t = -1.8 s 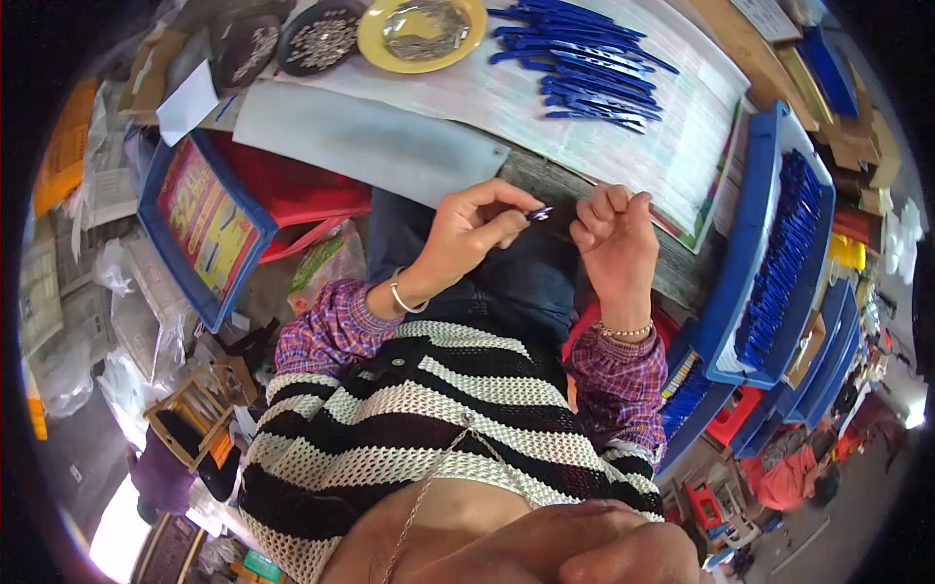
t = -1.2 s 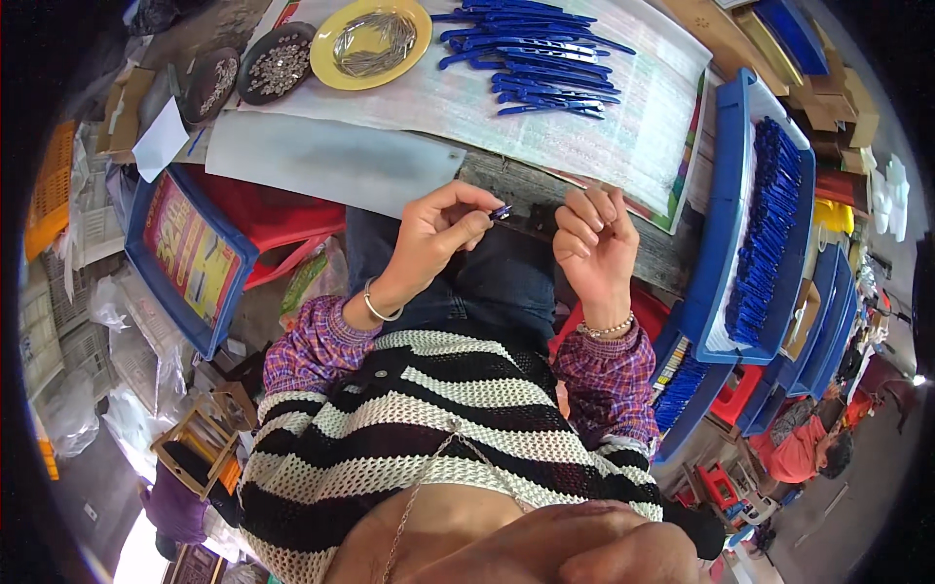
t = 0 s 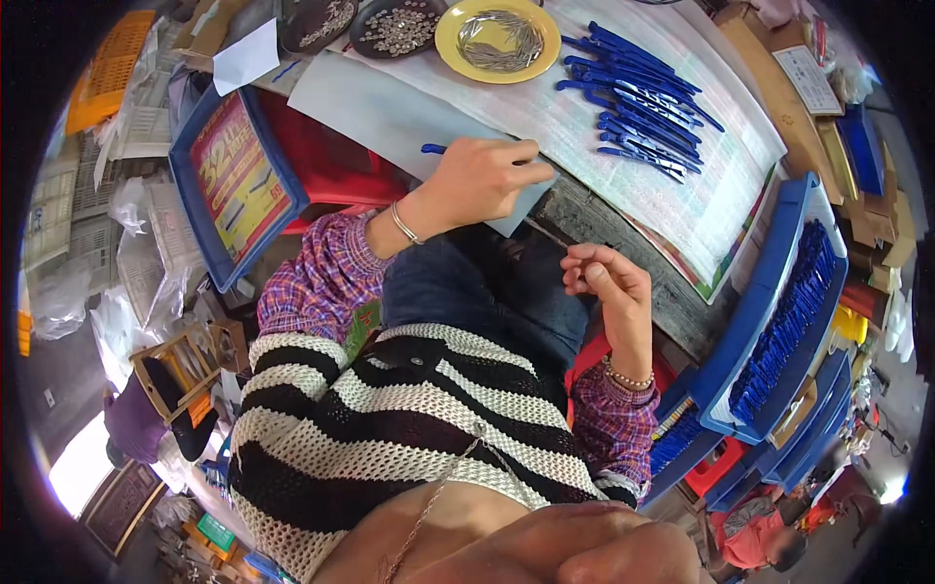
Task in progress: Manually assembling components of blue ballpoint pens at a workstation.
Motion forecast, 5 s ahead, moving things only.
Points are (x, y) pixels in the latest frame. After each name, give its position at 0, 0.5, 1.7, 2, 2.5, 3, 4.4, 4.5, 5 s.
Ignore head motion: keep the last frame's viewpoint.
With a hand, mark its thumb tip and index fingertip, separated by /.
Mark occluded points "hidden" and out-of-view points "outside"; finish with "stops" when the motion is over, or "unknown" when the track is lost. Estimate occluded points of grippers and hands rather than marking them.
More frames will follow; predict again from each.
blue plastic pen piece: (479, 153) (567, 238) (559, 274) (598, 299) (639, 339) (669, 489) hidden hidden hidden
left hand: (516, 178)/(534, 178) (553, 233)/(563, 229) (545, 271)/(557, 258) (578, 307)/(599, 286) (597, 338)/(619, 319) (594, 335)/(602, 332) (570, 337)/(573, 341) (569, 336)/(573, 340) (555, 349)/(567, 360)
right hand: (594, 261)/(573, 253) (586, 252)/(581, 237) (568, 296)/(569, 287) (603, 318)/(603, 311) (632, 349)/(629, 339) (678, 489)/(675, 477) (605, 466)/(630, 480) (607, 465)/(631, 478) (710, 466)/(722, 458)

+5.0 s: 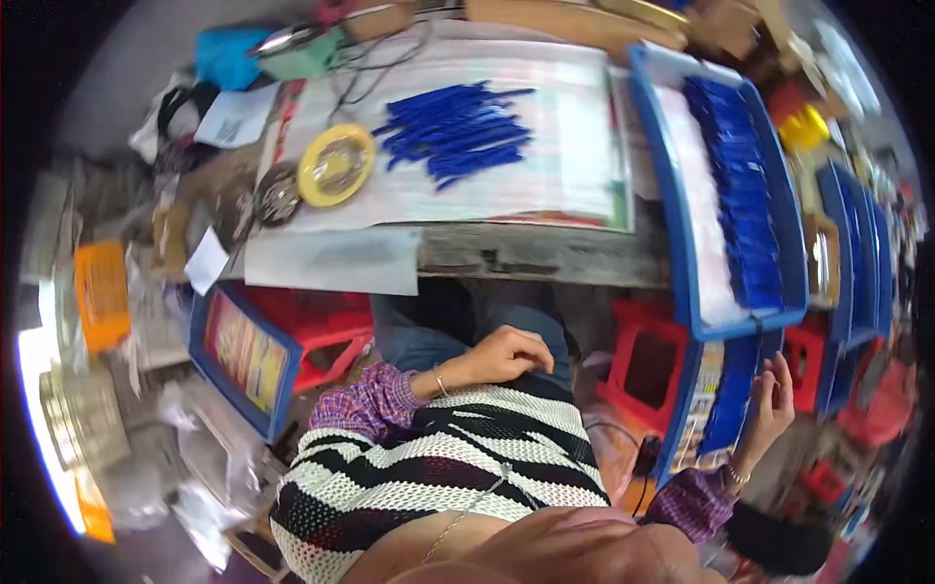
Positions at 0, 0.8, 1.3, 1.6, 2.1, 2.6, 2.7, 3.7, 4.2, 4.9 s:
blue plastic pen piece: hidden hidden hidden hidden hidden hidden hidden hidden (494, 176) (473, 180)
left hand: (530, 363)/(545, 367) (495, 349)/(500, 344) (366, 291)/(395, 285) (427, 414)/(448, 416) (460, 418)/(477, 420) (498, 396)/(513, 402) (501, 395)/(517, 402) (490, 355)/(505, 353) (472, 340)/(485, 336) (460, 316)/(469, 314)
right hand: (766, 371)/(775, 354) (499, 166)/(478, 149) (497, 172)/(485, 155) (470, 302)/(400, 332) (798, 425)/(601, 372) outside/(198, 505) outside/(209, 516) unknown

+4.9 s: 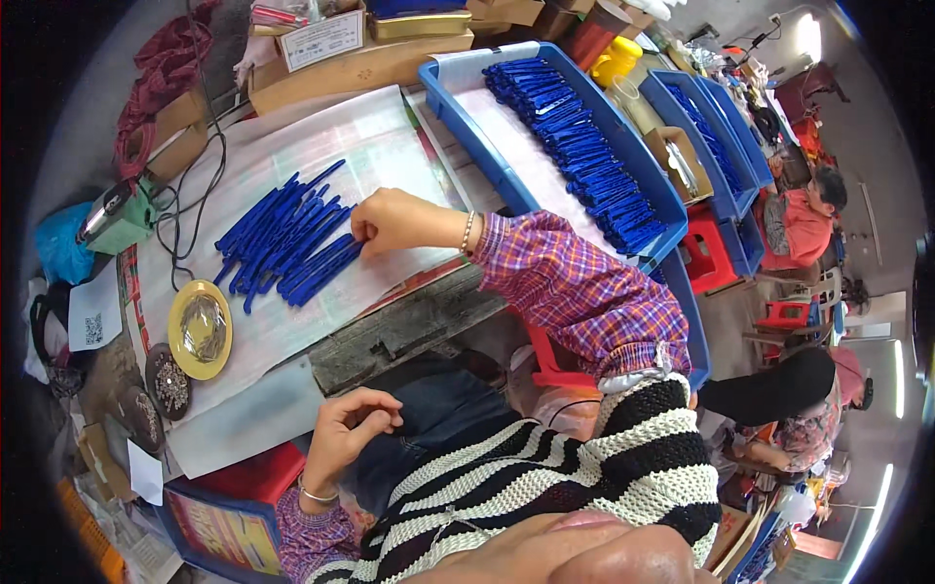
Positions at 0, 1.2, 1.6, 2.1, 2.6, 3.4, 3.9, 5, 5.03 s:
blue plastic pen piece: (330, 273) (398, 274) (413, 267) (441, 259) (413, 355) (405, 360) (405, 361) (422, 369) (425, 369)
thin metal pin: hidden hidden hidden hidden (259, 345) (369, 375) (376, 372) hidden hidden
left hand: (387, 413)/(394, 407) (217, 326)/(206, 306) (215, 321)/(211, 313) (211, 320)/(211, 313) (254, 353)/(262, 333) (361, 380)/(364, 374) (365, 383)/(372, 374) (380, 390)/(377, 361) (383, 392)/(381, 364)
right hand: (365, 256)/(366, 241) (404, 268)/(392, 258) (418, 271)/(400, 263) (440, 258)/(428, 252) (416, 365)/(406, 363) (411, 373)/(401, 363) (411, 370)/(401, 361) (423, 379)/(415, 377) (423, 380)/(416, 380)

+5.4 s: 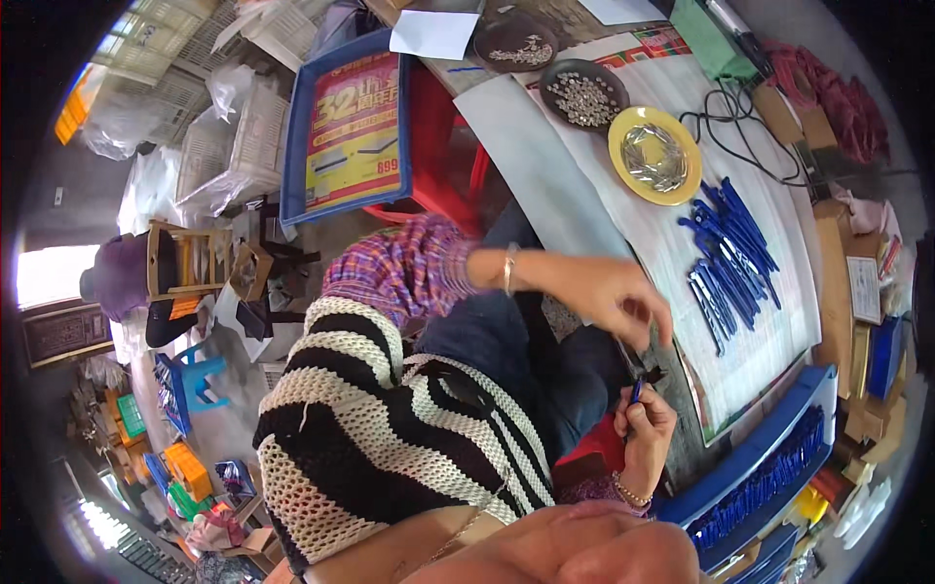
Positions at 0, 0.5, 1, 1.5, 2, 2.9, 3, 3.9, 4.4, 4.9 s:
blue plastic pen piece: (636, 393) (609, 378) (601, 372) (601, 375) (601, 375) (620, 371) (618, 373) (602, 386) (608, 383) (618, 377)
thin metal pin: hidden hidden hidden hidden hidden (615, 359) (607, 360) (589, 373) hidden hidden
left hand: (641, 342)/(659, 338) (526, 57)/(530, 45) (525, 50)/(524, 46) (519, 53)/(520, 46) (514, 41)/(514, 33) (530, 65)/(533, 65) (579, 128)/(581, 134) (606, 377)/(601, 371) (602, 376)/(600, 371) (601, 368)/(612, 365)
right hand: (632, 403)/(623, 395) (608, 388)/(603, 377) (602, 382)/(596, 372) (603, 387)/(597, 378) (603, 387)/(595, 378) (625, 381)/(618, 371) (620, 384)/(626, 373) (604, 397)/(621, 390) (605, 395)/(622, 387) (624, 392)/(639, 384)

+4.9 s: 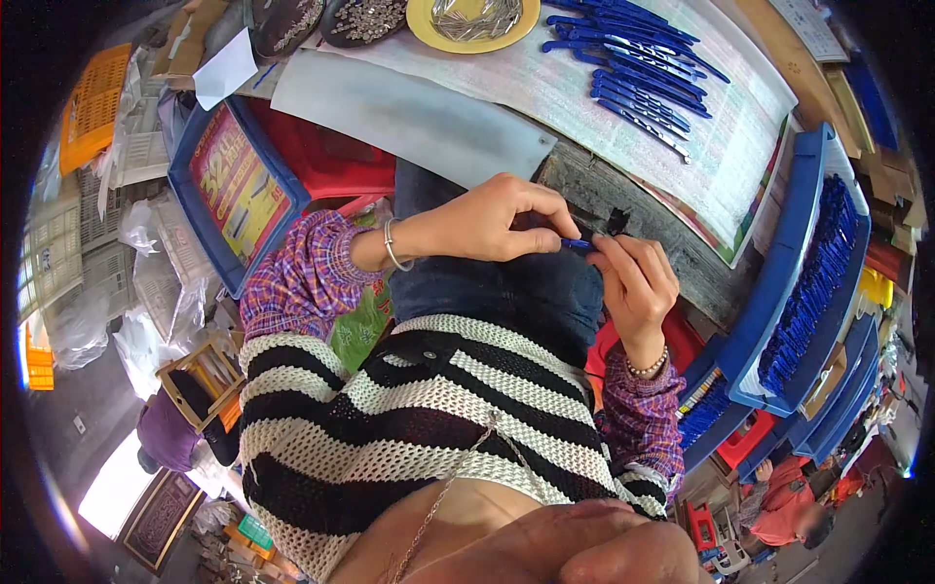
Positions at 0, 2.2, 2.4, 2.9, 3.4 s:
blue plastic pen piece: (579, 245) (500, 220) (490, 214) (452, 197) (430, 183)
left hand: (552, 247)/(565, 236) (491, 219)/(496, 211) (484, 210)/(488, 206) (447, 198)/(454, 193) (422, 187)/(430, 181)
right hand: (598, 256)/(604, 241) outside (288, 577)/(224, 533) (413, 53)/(387, 45) (391, 41)/(386, 37)

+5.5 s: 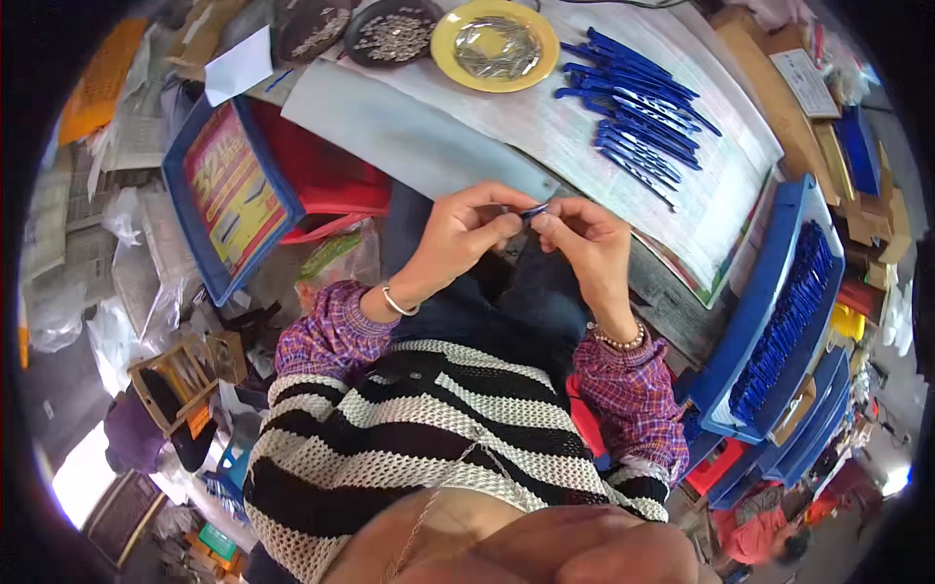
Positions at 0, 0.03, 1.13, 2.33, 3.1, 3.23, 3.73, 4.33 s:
blue plastic pen piece: (533, 212) (533, 212) (537, 220) (537, 220) (330, 165) (339, 155) (437, 155) (536, 197)
left hand: (514, 223)/(527, 207) (516, 222)/(529, 207) (518, 227)/(535, 214) (526, 226)/(538, 214) (350, 153)/(351, 150) (352, 150)/(354, 147) (475, 174)/(491, 168) (534, 194)/(543, 190)
right hand: (537, 220)/(539, 214) (541, 220)/(543, 213) (543, 224)/(545, 219) (573, 210)/(567, 205) (596, 217)/(581, 219) (607, 222)/(590, 221) (599, 220)/(586, 220) (579, 224)/(576, 210)

